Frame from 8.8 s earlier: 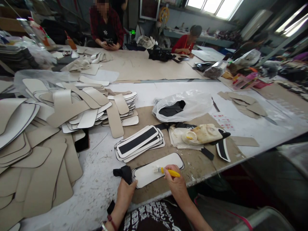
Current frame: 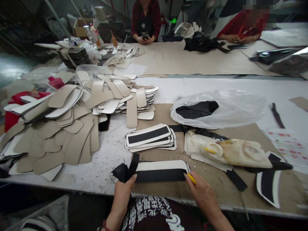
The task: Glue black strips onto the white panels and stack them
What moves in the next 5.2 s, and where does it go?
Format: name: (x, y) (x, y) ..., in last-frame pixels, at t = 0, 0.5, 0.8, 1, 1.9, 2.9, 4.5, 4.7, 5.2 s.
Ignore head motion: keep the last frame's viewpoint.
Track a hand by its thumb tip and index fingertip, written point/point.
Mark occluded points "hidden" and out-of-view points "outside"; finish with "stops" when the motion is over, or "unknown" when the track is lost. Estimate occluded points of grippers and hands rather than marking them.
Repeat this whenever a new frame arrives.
yellow glue brush: (192, 179) (189, 173) (189, 171) (189, 171) (188, 168) (187, 167) (192, 169) (189, 167) (197, 165)
left hand: (137, 174)/(132, 183) (139, 168)/(136, 173) (140, 168)/(136, 178) (140, 168)/(136, 179) (140, 169)/(136, 174) (140, 169)/(137, 177) (140, 170)/(137, 178) (139, 170)/(137, 176) (138, 170)/(136, 174)
right hand: (186, 176)/(187, 178) (185, 171)/(187, 175) (185, 169)/(188, 174) (184, 168)/(188, 174) (184, 167)/(187, 172) (184, 167)/(187, 171) (188, 166)/(186, 160) (186, 165)/(184, 159) (187, 162)/(185, 161)

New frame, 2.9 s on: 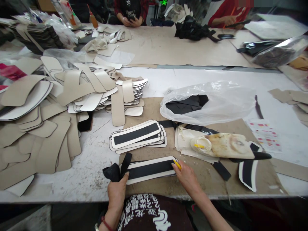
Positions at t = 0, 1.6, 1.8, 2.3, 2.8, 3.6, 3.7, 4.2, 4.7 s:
yellow glue brush: (178, 165) (182, 167) (180, 166) (188, 165) (196, 160) (140, 207) (134, 206) (142, 191) (173, 186)
bunch of black strips: (116, 171) (112, 172) (111, 172) (110, 174) (105, 186) (114, 170) (115, 169) (115, 167) (110, 168)
white rounded panel: (151, 169) (151, 169) (151, 169) (151, 173) (153, 179) (148, 174) (148, 174) (145, 174) (143, 176)
black fabric strip: (151, 169) (150, 170) (151, 171) (151, 172) (152, 177) (148, 173) (148, 173) (147, 172) (144, 175)
left hand: (129, 172)/(126, 180) (128, 173)/(126, 181) (127, 173)/(125, 180) (126, 174)/(124, 177) (121, 188)/(119, 187) (126, 178)/(125, 177) (126, 177)/(126, 176) (124, 174)/(123, 179) (121, 177)/(120, 176)
right hand: (175, 165)/(177, 169) (178, 165)/(177, 158) (176, 164)/(175, 157) (177, 163)/(175, 162) (183, 160)/(179, 160) (146, 194)/(140, 179) (140, 193)/(135, 179) (149, 184)/(145, 171) (180, 186)/(175, 168)

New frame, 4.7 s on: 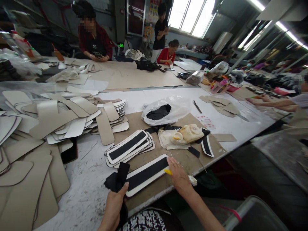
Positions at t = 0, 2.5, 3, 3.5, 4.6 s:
yellow glue brush: (170, 173) (188, 128) (192, 128) (197, 137) (162, 170)
white rounded panel: (147, 175) (128, 146) stops
black fabric strip: (147, 175) (128, 146) stops
right hand: (174, 170)/(167, 159) (183, 128)/(183, 130) (187, 125)/(187, 130) (194, 134)/(193, 135) (158, 169)/(158, 170)

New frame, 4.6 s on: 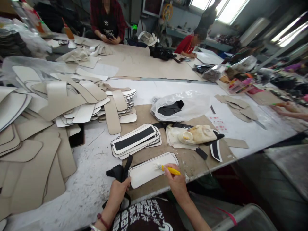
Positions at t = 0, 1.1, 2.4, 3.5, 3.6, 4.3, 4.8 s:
yellow glue brush: (169, 169) (166, 179) (172, 159) (180, 163) (182, 163) (175, 170) (179, 174)
bunch of black strips: (119, 172) (120, 174) (132, 178) (124, 196) (120, 198) (100, 211) (109, 206)
black fabric strip: hidden hidden hidden (157, 181) (158, 182) (145, 193) (150, 193)
left hand: (131, 176)/(130, 186) (133, 176)/(131, 188) (141, 181)/(144, 185) (142, 194)/(137, 203) (140, 196)/(134, 201) (120, 211)/(115, 210) (128, 206)/(123, 208)
right hand: (166, 168)/(165, 168) (164, 178)/(160, 175) (167, 160)/(164, 162) (173, 163)/(174, 168) (174, 163)/(174, 168) (165, 170)/(166, 175) (171, 174)/(170, 177)

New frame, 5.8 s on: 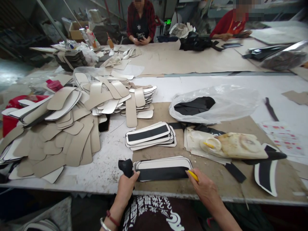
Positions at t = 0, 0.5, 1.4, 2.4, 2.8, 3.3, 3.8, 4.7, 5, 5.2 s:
yellow glue brush: (193, 176) (192, 171) (191, 168) (191, 168) (190, 168) (190, 167) (204, 172) (200, 180) (200, 182) (202, 184)
white rounded panel: (163, 167) (163, 167) (163, 167) (163, 167) (163, 167) (163, 167) (163, 167) (163, 172) stops
right hand: (188, 174)/(189, 175) (187, 169)/(189, 173) (187, 165)/(189, 170) (186, 165)/(189, 171) (185, 166)/(189, 171) (186, 166)/(190, 170) (198, 169)/(200, 176) (190, 175)/(190, 186) stops

